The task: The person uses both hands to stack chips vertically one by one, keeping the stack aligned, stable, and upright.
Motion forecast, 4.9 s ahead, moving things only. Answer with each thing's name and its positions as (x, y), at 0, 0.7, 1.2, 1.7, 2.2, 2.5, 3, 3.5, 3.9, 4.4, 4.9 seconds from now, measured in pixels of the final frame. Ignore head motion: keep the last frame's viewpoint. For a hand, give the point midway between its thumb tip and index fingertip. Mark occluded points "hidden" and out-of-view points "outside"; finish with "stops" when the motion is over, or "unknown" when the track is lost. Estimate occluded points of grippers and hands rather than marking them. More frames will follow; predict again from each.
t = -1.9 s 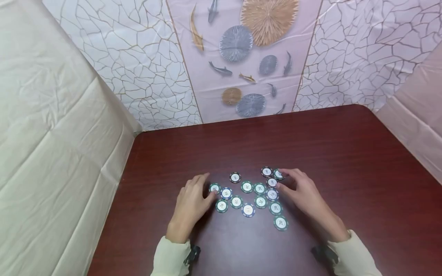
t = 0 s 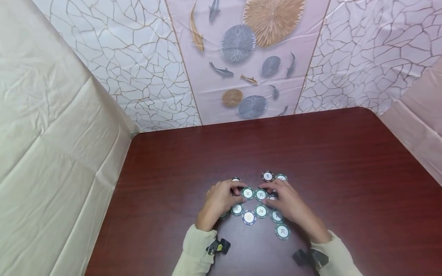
green poker chip: (261, 195) (261, 195) (262, 189) (256, 187) (254, 189) (252, 191) (249, 193) stops
right hand: (265, 193) (266, 195) (265, 189) (258, 186) (257, 188) (255, 189) (253, 191) (251, 191) (249, 193) (248, 191) (265, 168)

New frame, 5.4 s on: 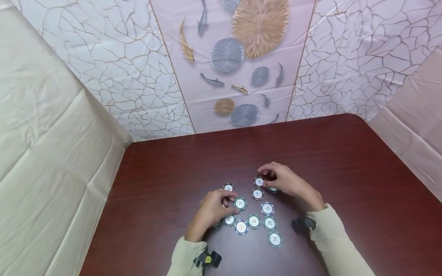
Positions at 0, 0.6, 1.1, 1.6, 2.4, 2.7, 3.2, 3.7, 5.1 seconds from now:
black poker chip: (259, 182) (258, 181) (260, 182) (262, 177) (261, 174) (262, 173) (262, 173) (251, 179) (243, 199)
right hand: (265, 177) (262, 181) (265, 181) (265, 178) (262, 175) (266, 173) (263, 174) (253, 181) (248, 200)

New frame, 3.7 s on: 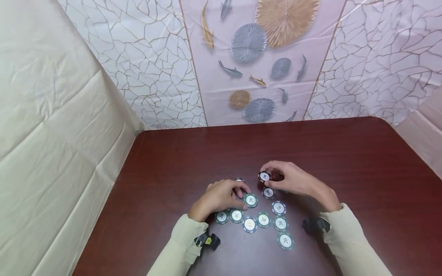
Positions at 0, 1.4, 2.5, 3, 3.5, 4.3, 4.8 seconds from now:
black poker chip: (264, 176) (255, 197) (251, 200) stops
green poker chip: (288, 188) (288, 188) (288, 188) (288, 188) (288, 186) (287, 182) (278, 174)
right hand: (267, 178) (260, 198) (265, 182) (282, 178) (290, 188) (289, 182) (281, 176)

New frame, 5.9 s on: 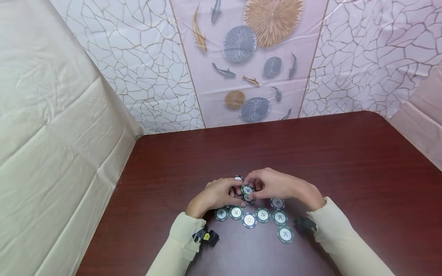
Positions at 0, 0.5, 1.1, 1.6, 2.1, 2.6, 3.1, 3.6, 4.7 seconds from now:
right hand: (251, 190) (253, 194) (252, 195) (253, 189) (277, 180) (277, 186) (274, 194) (273, 191) (271, 188)

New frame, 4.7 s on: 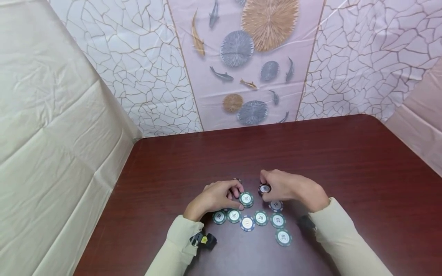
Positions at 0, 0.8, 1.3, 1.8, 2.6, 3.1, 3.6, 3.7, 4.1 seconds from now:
black poker chip: (264, 189) (256, 185) (250, 189) (247, 194) stops
right hand: (269, 190) (258, 186) (254, 190) (250, 194) (251, 198) (250, 198) (250, 193) (251, 192) (256, 190)

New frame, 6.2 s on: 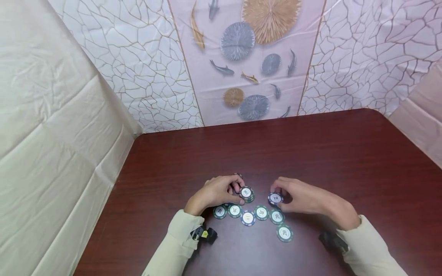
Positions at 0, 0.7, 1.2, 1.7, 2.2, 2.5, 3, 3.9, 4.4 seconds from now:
blue poker chip: (276, 199) (268, 187) (253, 180) (250, 185) (249, 188) (247, 189) stops
right hand: (278, 199) (270, 188) (256, 181) (253, 185) (251, 189) (250, 189) (249, 190) (249, 192) (250, 184)

